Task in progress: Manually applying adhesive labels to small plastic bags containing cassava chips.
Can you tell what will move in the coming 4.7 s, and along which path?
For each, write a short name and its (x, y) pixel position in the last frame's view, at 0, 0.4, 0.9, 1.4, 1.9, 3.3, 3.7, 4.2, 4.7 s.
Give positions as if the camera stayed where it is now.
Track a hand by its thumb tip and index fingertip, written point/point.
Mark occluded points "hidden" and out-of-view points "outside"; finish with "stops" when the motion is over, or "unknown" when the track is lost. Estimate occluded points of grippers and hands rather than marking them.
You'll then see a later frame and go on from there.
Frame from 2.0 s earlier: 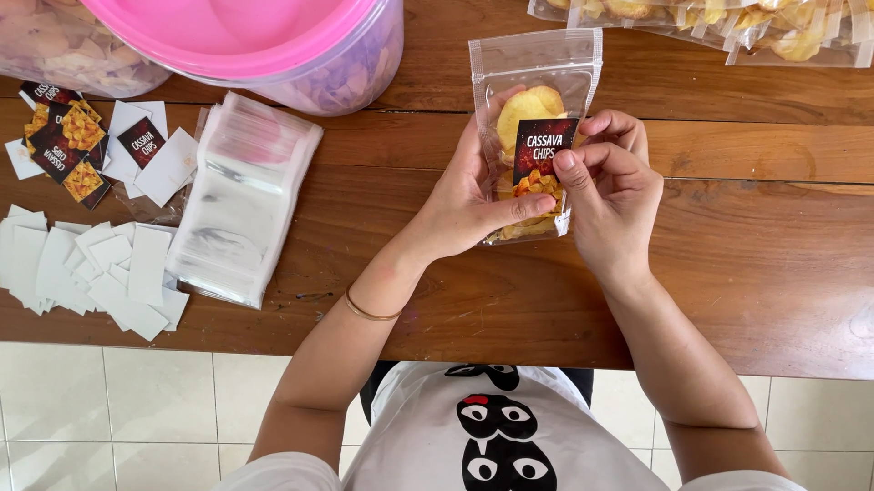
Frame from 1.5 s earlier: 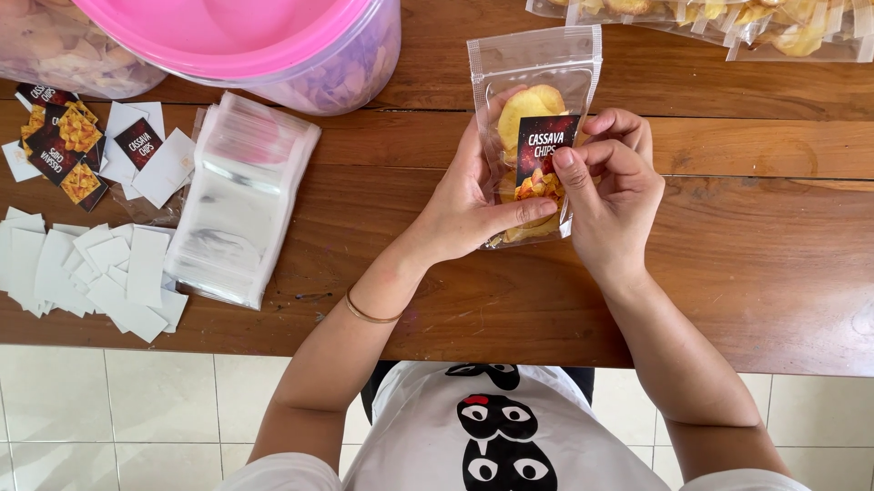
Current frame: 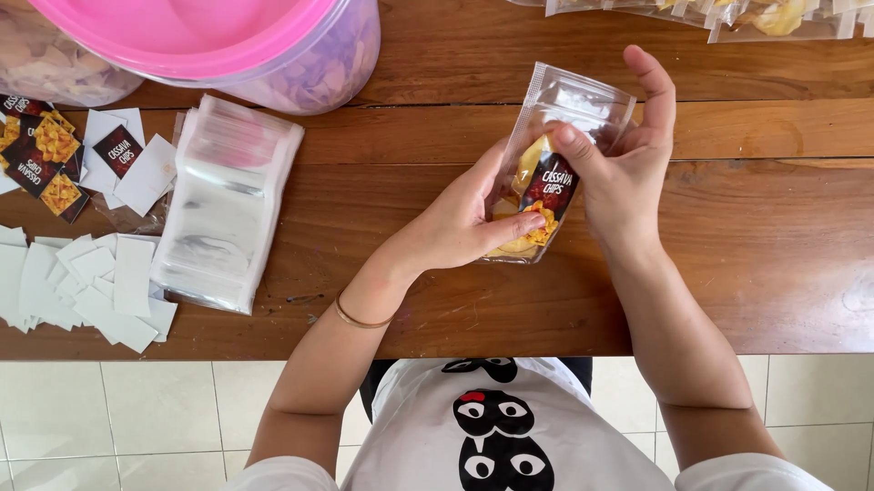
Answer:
clear zip bag full of cassava chips: (556, 164) (540, 158) (536, 159) (498, 143) (501, 142) (532, 158) (533, 170) (527, 163) (523, 161)
left hand: (542, 215)/(546, 126) (533, 207)/(536, 124) (525, 184)/(534, 120) (498, 137)/(509, 126) (501, 142)/(510, 113) (543, 220)/(532, 137) (536, 232)/(540, 152) (535, 229)/(538, 157) (540, 223)/(529, 127)
right hand: (551, 130)/(627, 53) (519, 160)/(633, 43) (552, 146)/(605, 46) (494, 209)/(540, 73) (492, 222)/(494, 155) (535, 118)/(541, 141) (528, 131)/(544, 147) (549, 117)/(552, 152) (556, 100)/(538, 150)

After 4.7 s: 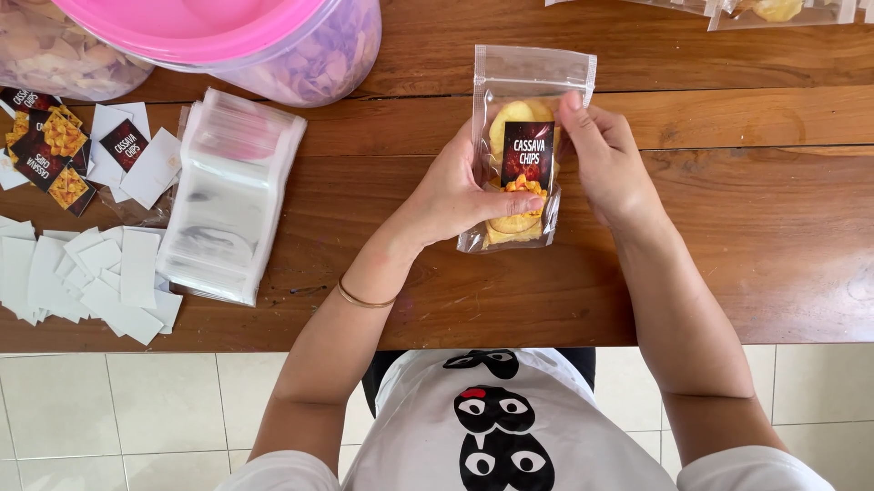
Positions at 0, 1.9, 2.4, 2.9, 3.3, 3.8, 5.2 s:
clear zip bag full of cassava chips: (524, 147) outside hidden hidden hidden hidden hidden
cassava chips label sticker: (153, 168) (153, 168) (153, 168) (153, 168) (153, 168) (139, 178) (498, 143)
cassava chips label sticker: (124, 145) (124, 145) (124, 145) (124, 145) (124, 145) (101, 146) (507, 167)
left hand: (542, 209)/(530, 114) outside outside (435, 395)/(419, 381) (412, 416)/(406, 401) (410, 412)/(411, 395) (517, 190)/(469, 88)
right hand: (558, 86)/(539, 137) outside unknown

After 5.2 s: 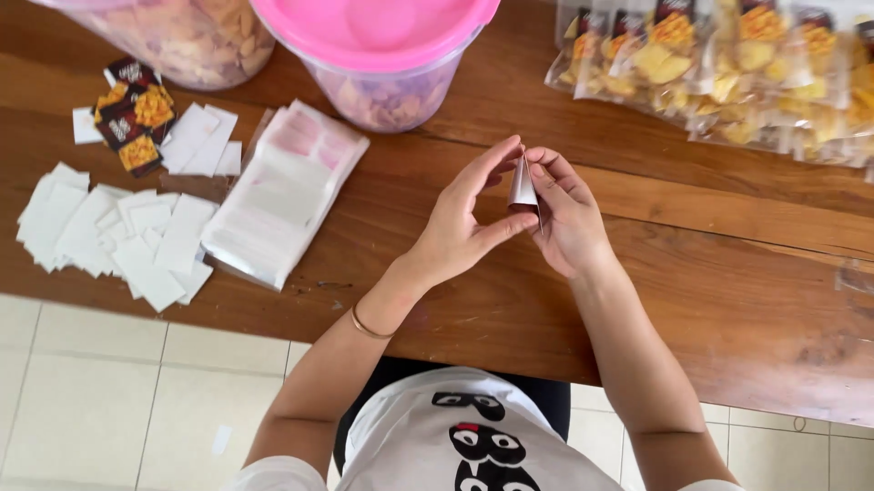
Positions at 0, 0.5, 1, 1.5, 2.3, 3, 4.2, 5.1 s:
cassava chips label sticker: (523, 185) (504, 202) (505, 212) (506, 213) (516, 228) (518, 227) (528, 227) (537, 219)
cassava chips label sticker: (529, 205) (524, 201) (520, 195) (529, 199) (529, 209) (533, 199) (546, 198) (553, 191)
left hand: (536, 221)/(513, 137) (524, 226)/(502, 165) (521, 219)/(503, 185) (528, 235)/(503, 199) (513, 232)/(509, 222) (514, 236)/(511, 222) (523, 240)/(519, 226) (528, 235)/(528, 223)
right hand: (536, 170)/(527, 156) (528, 205)/(532, 193) (537, 196)/(540, 207) (546, 200)/(550, 209) (539, 208)/(536, 215) (547, 198)/(542, 212) (567, 190)/(560, 211) (575, 183)/(570, 207)

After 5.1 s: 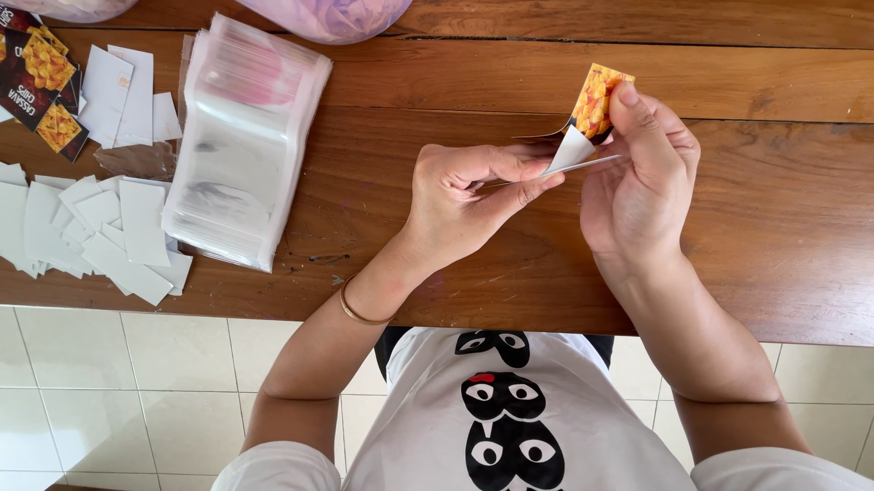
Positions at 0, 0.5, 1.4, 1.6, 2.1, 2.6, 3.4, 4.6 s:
cassava chips label sticker: (567, 155) (570, 152) (590, 199) (574, 177) (445, 68) (452, 69) (543, 148) (578, 98)
cassava chips label sticker: (590, 112) (591, 106) (659, 76) (736, 54) (680, 14) (108, 107) (124, 95) (124, 95)
left hand: (552, 185)/(550, 170) (548, 183)/(550, 170) (557, 207)/(557, 201) (541, 205)/(537, 193) (439, 74)/(425, 58) (447, 72)/(447, 46) (535, 142)/(537, 120) (537, 133)/(553, 115)
right hand: (627, 91)/(617, 134) (626, 85)/(623, 134) (705, 55)/(682, 50) (816, 14)/(788, 8) (735, 20)/(747, 44) (185, 107)/(133, 108) (637, 83)/(605, 98) (549, 136)/(565, 138)

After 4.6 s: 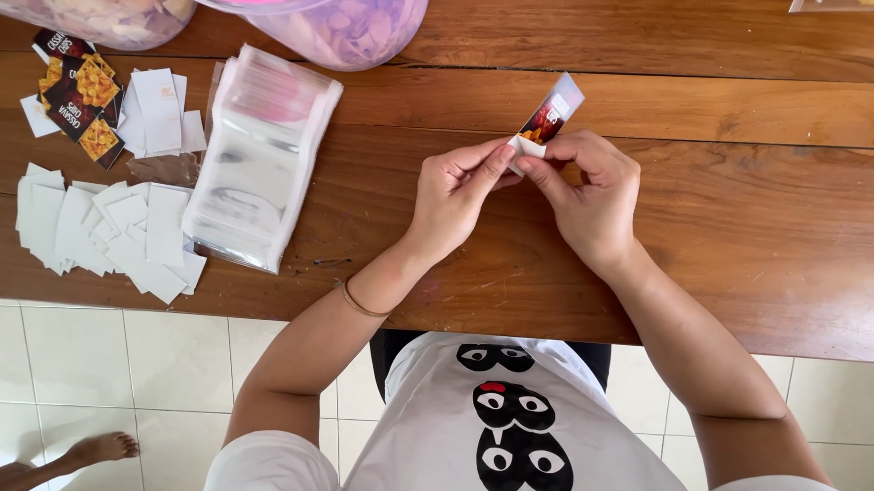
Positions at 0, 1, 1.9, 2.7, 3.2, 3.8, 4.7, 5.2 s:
clear zip bag with a few chips: hidden hidden hidden outside outside outside (532, 129) (504, 122)
cassava chips label sticker: (546, 119) (661, 74) (529, 159) (747, 241) outside outside (526, 158) (511, 259)
white label backing paper: (524, 150) (32, 231) (121, 256) stops
left hand: (510, 148)/(525, 133) (46, 266)/(35, 256) (514, 145)/(525, 95) (663, 250)/(722, 168) (653, 212)/(635, 113) (654, 208)/(622, 114) (519, 92)/(567, 86) (479, 87)/(512, 60)
right hand: (523, 152)/(537, 154) (684, 71)/(678, 63) (513, 208)/(526, 205) (787, 252)/(774, 249) outside outside (525, 179)/(543, 176) (536, 255)/(528, 246)

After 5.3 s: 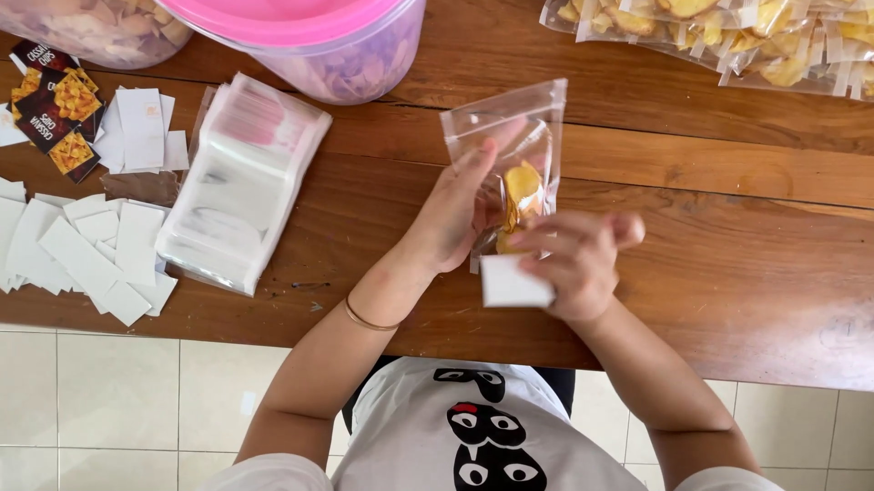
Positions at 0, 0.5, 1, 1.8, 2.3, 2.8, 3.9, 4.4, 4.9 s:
clear zip bag with a few chips: (509, 170) (510, 173) (514, 164) (519, 163) (518, 164) (519, 161) (514, 158) (545, 186) (560, 194)
cassava chips label sticker: (516, 281) (613, 142) (538, 178) (525, 181) (523, 183) (524, 179) (520, 177) (534, 208) (543, 202)
left hand: (493, 134)/(520, 119) (501, 158)/(471, 114) (521, 169)/(526, 129) (531, 180)/(532, 145) (529, 178)/(531, 142) (528, 178)/(524, 130) (528, 174)/(521, 124) (550, 215)/(549, 145) (553, 245)/(554, 141)
right hand: (528, 263)/(523, 254) (593, 164)/(615, 146) (517, 216)/(540, 168) (512, 212)/(532, 178) (511, 212)/(532, 180) (514, 210)/(532, 174) (507, 214)/(577, 123) (538, 179)/(555, 166) (544, 165)/(569, 164)

